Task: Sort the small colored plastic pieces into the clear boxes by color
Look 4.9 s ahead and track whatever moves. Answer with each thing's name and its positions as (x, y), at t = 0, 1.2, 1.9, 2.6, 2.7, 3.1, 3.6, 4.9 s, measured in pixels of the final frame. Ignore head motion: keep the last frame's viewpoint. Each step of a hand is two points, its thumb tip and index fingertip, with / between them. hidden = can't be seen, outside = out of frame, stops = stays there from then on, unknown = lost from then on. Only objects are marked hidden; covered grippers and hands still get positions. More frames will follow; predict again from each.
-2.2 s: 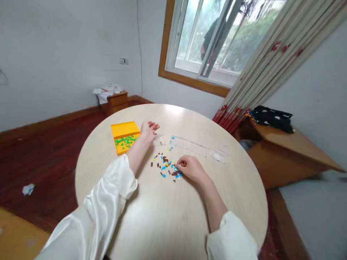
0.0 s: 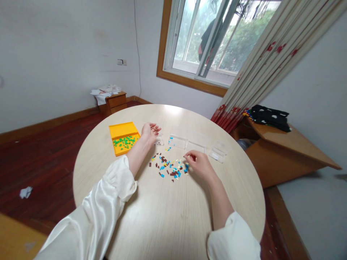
small brown plastic piece: hidden hidden hidden (177, 166) (179, 164) (184, 148) hidden hidden
small brown plastic piece: hidden hidden hidden hidden (172, 174) (172, 174) (172, 174) (180, 153)
right hand: (186, 157)/(185, 160) (182, 163)/(178, 163) (182, 168)/(180, 169) (179, 166)/(178, 169) (180, 164)/(180, 166) (187, 150)/(184, 149) (175, 175)/(172, 175) (180, 155)/(178, 155)

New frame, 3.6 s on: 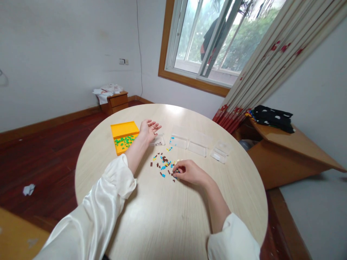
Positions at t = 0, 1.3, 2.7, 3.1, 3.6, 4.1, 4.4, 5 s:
small brown plastic piece: (173, 173) (181, 153) hidden hidden hidden hidden hidden hidden
small brown plastic piece: hidden hidden (181, 164) (184, 155) (185, 150) (163, 135) hidden hidden
left hand: (152, 121)/(154, 123) (174, 134)/(174, 134) (159, 123)/(159, 121) (174, 135)/(174, 134) (182, 141)/(183, 142) (164, 127)/(164, 126) (152, 118)/(153, 120) (164, 123)/(166, 125)
right hand: (175, 175)/(172, 175) (181, 155)/(179, 155) (183, 163)/(183, 165) (187, 156)/(185, 158) (187, 152)/(185, 154) (185, 154)/(181, 154) (178, 162)/(175, 163) (178, 165)/(176, 168)

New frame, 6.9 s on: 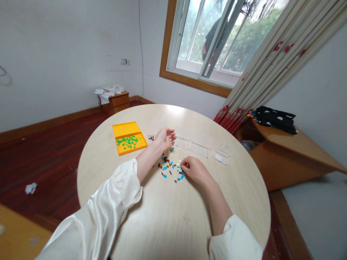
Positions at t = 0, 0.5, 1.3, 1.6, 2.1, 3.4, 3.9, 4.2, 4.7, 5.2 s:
small brown plastic piece: (181, 165) (183, 165) (164, 134) hidden hidden hidden hidden hidden hidden hidden
small brown plastic piece: hidden hidden hidden (168, 159) (171, 163) (157, 132) hidden hidden hidden hidden
right hand: (183, 166)/(181, 168) (185, 163)/(182, 165) (188, 153)/(183, 151) (172, 163)/(167, 158) (173, 164)/(170, 166) (187, 153)/(183, 145) (171, 163)/(165, 158) (169, 165)/(163, 161) (169, 163)/(163, 161) (172, 161)/(167, 162)

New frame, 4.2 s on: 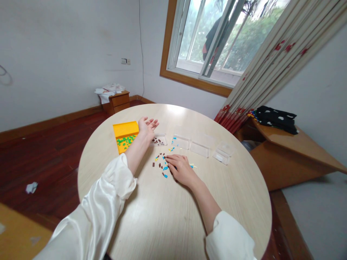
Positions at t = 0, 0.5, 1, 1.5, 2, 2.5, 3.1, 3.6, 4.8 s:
small brown plastic piece: hidden hidden (168, 159) (170, 156) (171, 153) (155, 139) hidden hidden hidden
right hand: (169, 164)/(163, 161) (168, 162)/(162, 160) (171, 161)/(166, 162) (172, 156)/(169, 157) (171, 154)/(167, 154) (169, 159)/(160, 153) (170, 160)/(167, 161) (175, 162)/(169, 162) (171, 156)/(173, 151)

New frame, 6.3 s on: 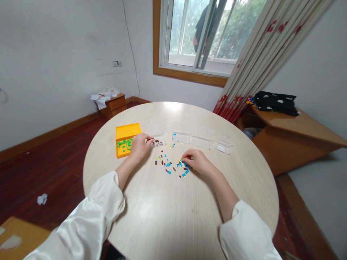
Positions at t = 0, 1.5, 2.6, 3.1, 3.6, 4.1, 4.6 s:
small brown plastic piece: hidden hidden (178, 161) (174, 152) (155, 138) hidden hidden
small brown plastic piece: hidden hidden hidden hidden hidden (172, 164) (172, 155)
left hand: (153, 139)/(153, 141) (165, 146)/(165, 148) (168, 152)/(168, 152) (169, 148)/(169, 150) (155, 137)/(152, 146) (164, 150)/(162, 153) (170, 154)/(169, 157)
right hand: (185, 159)/(181, 161) (180, 152)/(178, 155) (179, 160)/(177, 163) (174, 152)/(172, 155) (173, 156)/(171, 159) (173, 163)/(172, 165) (173, 156)/(172, 158)

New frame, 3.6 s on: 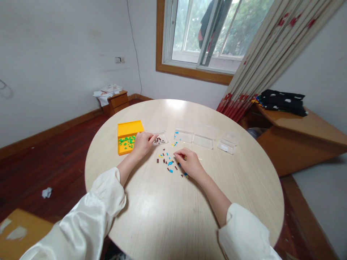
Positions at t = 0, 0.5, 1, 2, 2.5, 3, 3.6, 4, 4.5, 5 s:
small brown plastic piece: hidden (174, 162) (174, 154) (174, 154) (158, 138) hidden hidden hidden hidden hidden
small brown plastic piece: hidden hidden hidden hidden hidden (170, 156) (173, 151) (155, 136) hidden hidden
small brown plastic piece: hidden hidden hidden hidden hidden hidden hidden (164, 160) (160, 161) (171, 151)
left hand: (157, 135)/(153, 144) (166, 149)/(164, 151) (172, 153)/(171, 155) (174, 155)/(176, 156) (158, 137)/(158, 141) (165, 144)/(163, 147) (172, 152)/(172, 153) (156, 136)/(155, 140) (159, 137)/(154, 145) (170, 152)/(172, 150)
right hand: (175, 155)/(173, 157) (175, 162)/(174, 164) (175, 154)/(174, 157) (176, 156)/(174, 158) (166, 163)/(165, 162) (171, 156)/(169, 159) (173, 150)/(169, 154) (165, 162)/(163, 161) (161, 164)/(159, 162) (171, 153)/(169, 155)

